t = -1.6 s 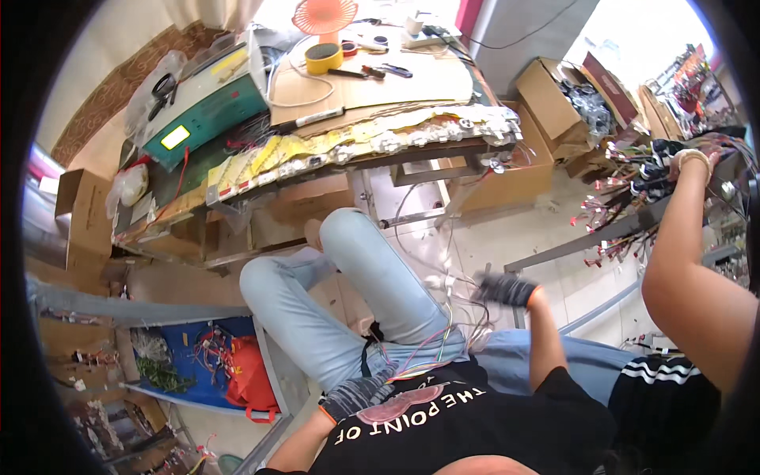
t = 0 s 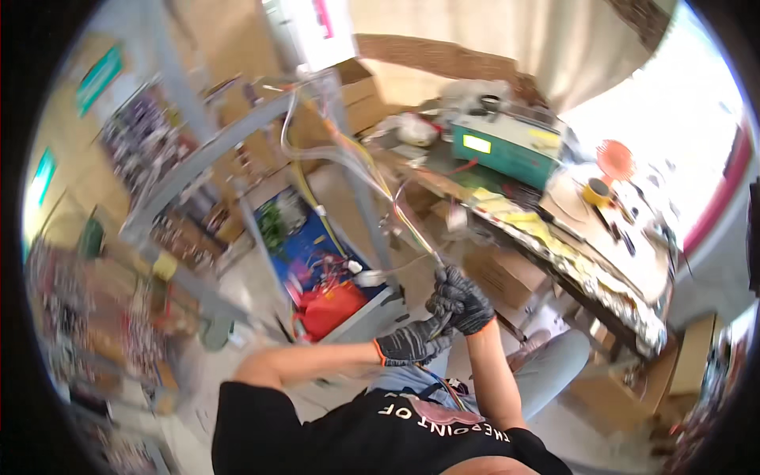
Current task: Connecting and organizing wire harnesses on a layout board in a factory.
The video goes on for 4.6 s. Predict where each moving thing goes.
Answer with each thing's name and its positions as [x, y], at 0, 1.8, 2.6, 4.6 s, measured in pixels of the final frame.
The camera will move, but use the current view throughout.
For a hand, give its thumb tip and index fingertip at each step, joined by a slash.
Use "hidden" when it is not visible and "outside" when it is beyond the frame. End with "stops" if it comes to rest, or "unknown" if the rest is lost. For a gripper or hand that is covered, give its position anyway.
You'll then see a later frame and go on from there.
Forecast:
multicolored wire harness with connectors: [422, 247] [516, 294] [467, 394] [410, 326]
left hand: [445, 346]/[453, 320] [488, 248]/[490, 245] [450, 357]/[453, 354] [413, 312]/[417, 310]
right hand: [455, 275]/[433, 276] [582, 361]/[619, 359] [520, 336]/[527, 330] [465, 276]/[463, 268]

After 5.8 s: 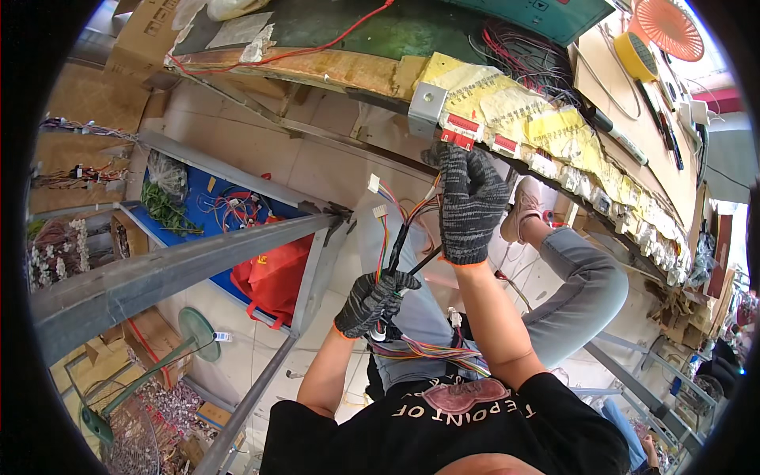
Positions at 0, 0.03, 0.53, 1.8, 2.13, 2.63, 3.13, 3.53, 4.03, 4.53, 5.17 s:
multicolored wire harness with connectors: [386, 309] [386, 309] [399, 310] [457, 289] [458, 281] [456, 278] [464, 296] [487, 273] [511, 277] [496, 278] [495, 280]
left hand: [392, 278]/[411, 283] [392, 279]/[411, 283] [404, 291]/[423, 286] [457, 257]/[461, 244] [458, 252]/[462, 242] [457, 250]/[459, 242] [460, 257]/[471, 245] [414, 242]/[417, 227] [470, 273]/[480, 296] [485, 317]/[477, 300] [509, 287]/[506, 314]
right hand: [451, 157]/[443, 150] [452, 156]/[443, 150] [474, 199]/[470, 176] [493, 228]/[476, 199] [522, 193]/[505, 188] [530, 182]/[512, 188] [529, 204]/[516, 195] [543, 196]/[519, 197] [561, 222]/[552, 208] [577, 219]/[564, 215] [584, 252]/[586, 241]

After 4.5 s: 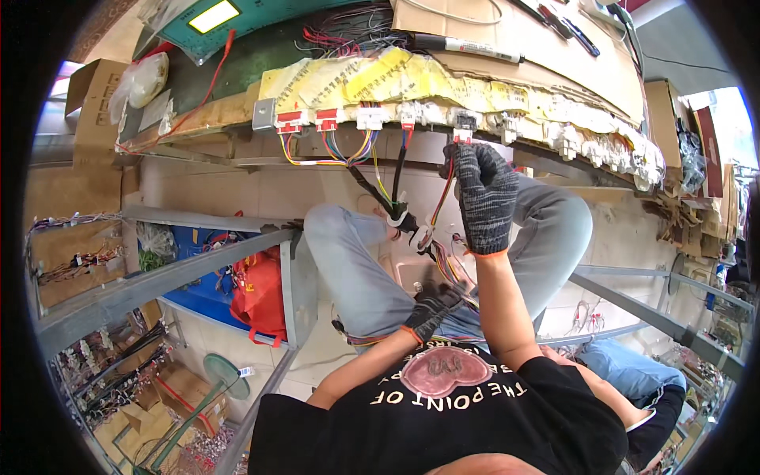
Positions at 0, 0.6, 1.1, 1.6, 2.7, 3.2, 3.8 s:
multicolored wire harness with connectors: [425, 241] [431, 244] [453, 261] [447, 212] [498, 216] [535, 222] [542, 208]
left hand: [448, 284]/[433, 269] [450, 247]/[453, 275] [442, 234]/[456, 244] [467, 253]/[480, 246] [525, 252]/[518, 233] [525, 231]/[521, 221] [523, 191]/[523, 193]
right hand: [460, 151]/[448, 153] [499, 184]/[497, 172] [493, 220]/[483, 203] [495, 163]/[484, 152] [519, 280]/[519, 279] [581, 214]/[580, 197] [572, 189]/[590, 173]

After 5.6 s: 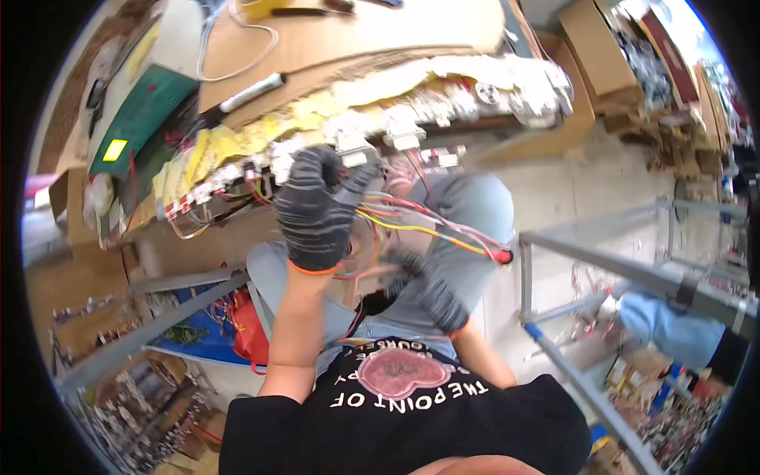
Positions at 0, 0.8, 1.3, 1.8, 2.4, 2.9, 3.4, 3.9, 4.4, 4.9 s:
multicolored wire harness with connectors: [386, 214] [383, 236] [367, 230] [354, 207] [373, 202] [402, 217] [420, 265] [403, 248] [415, 227] [406, 222]
left hand: [361, 169]/[333, 168] [443, 252]/[442, 222] [443, 229]/[429, 208] [439, 203]/[435, 189] [451, 213]/[450, 201] [533, 245]/[512, 266] [539, 263]/[535, 261] [499, 253]/[500, 225] [510, 242]/[510, 200] [504, 226]/[497, 177]
right hand: [394, 291]/[396, 266] [460, 242]/[472, 227] [464, 211]/[483, 194] [451, 150]/[460, 135] [496, 183]/[477, 169] [528, 211]/[504, 199] [453, 308]/[428, 304] [553, 239]/[552, 212] [564, 202]/[560, 180] [512, 244]/[504, 239]

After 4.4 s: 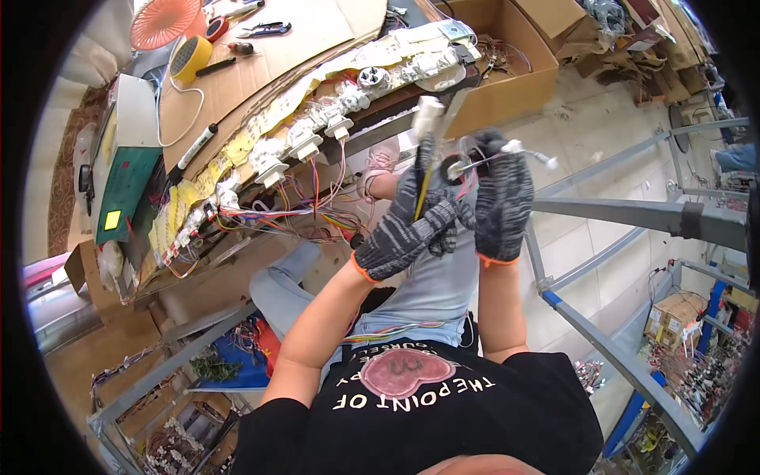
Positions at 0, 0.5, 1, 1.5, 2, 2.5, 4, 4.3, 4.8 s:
multicolored wire harness with connectors: [350, 222] [349, 220] [340, 222] [342, 229] [334, 233] [342, 220] [358, 214] [354, 216] [353, 205]
left hand: [451, 212]/[447, 169] [434, 198]/[421, 151] [428, 178]/[424, 143] [415, 192]/[403, 153] [422, 189]/[430, 163] [424, 203]/[426, 170] [442, 176]/[436, 150] [445, 171]/[434, 146] [421, 218]/[411, 192]
right hand: [501, 154]/[492, 133] [473, 213]/[465, 210] [425, 243]/[429, 213] [438, 228]/[440, 222] [441, 247]/[446, 232] [489, 192]/[489, 178] [451, 125]/[469, 98] [444, 125]/[449, 108] [457, 107]/[445, 100]

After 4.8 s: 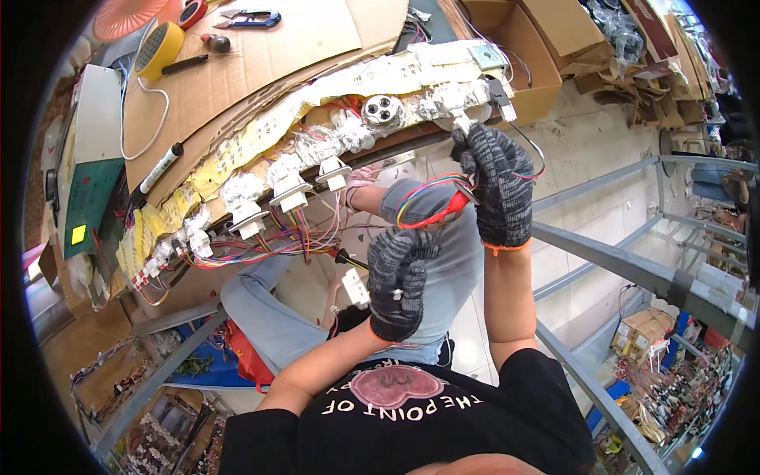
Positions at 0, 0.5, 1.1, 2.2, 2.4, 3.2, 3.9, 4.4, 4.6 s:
multicolored wire harness with connectors: [344, 249] [342, 244] [354, 239] [354, 210] [368, 215] [354, 265] [348, 234] [355, 243] [358, 243]
left hand: [417, 268]/[408, 234] [419, 248]/[420, 213] [383, 228]/[389, 187] [365, 213]/[373, 177] [371, 220]/[376, 185] [455, 248]/[464, 248] [450, 245]/[452, 211] [465, 276]/[481, 231] [475, 275]/[491, 227]
right hand: [474, 149]/[460, 137] [475, 132]/[458, 136] [520, 190]/[496, 186] [586, 213]/[583, 201] [575, 209]/[568, 195] [501, 237]/[498, 219] [476, 177]/[467, 167] [416, 181]/[425, 151] [414, 181]/[430, 148]

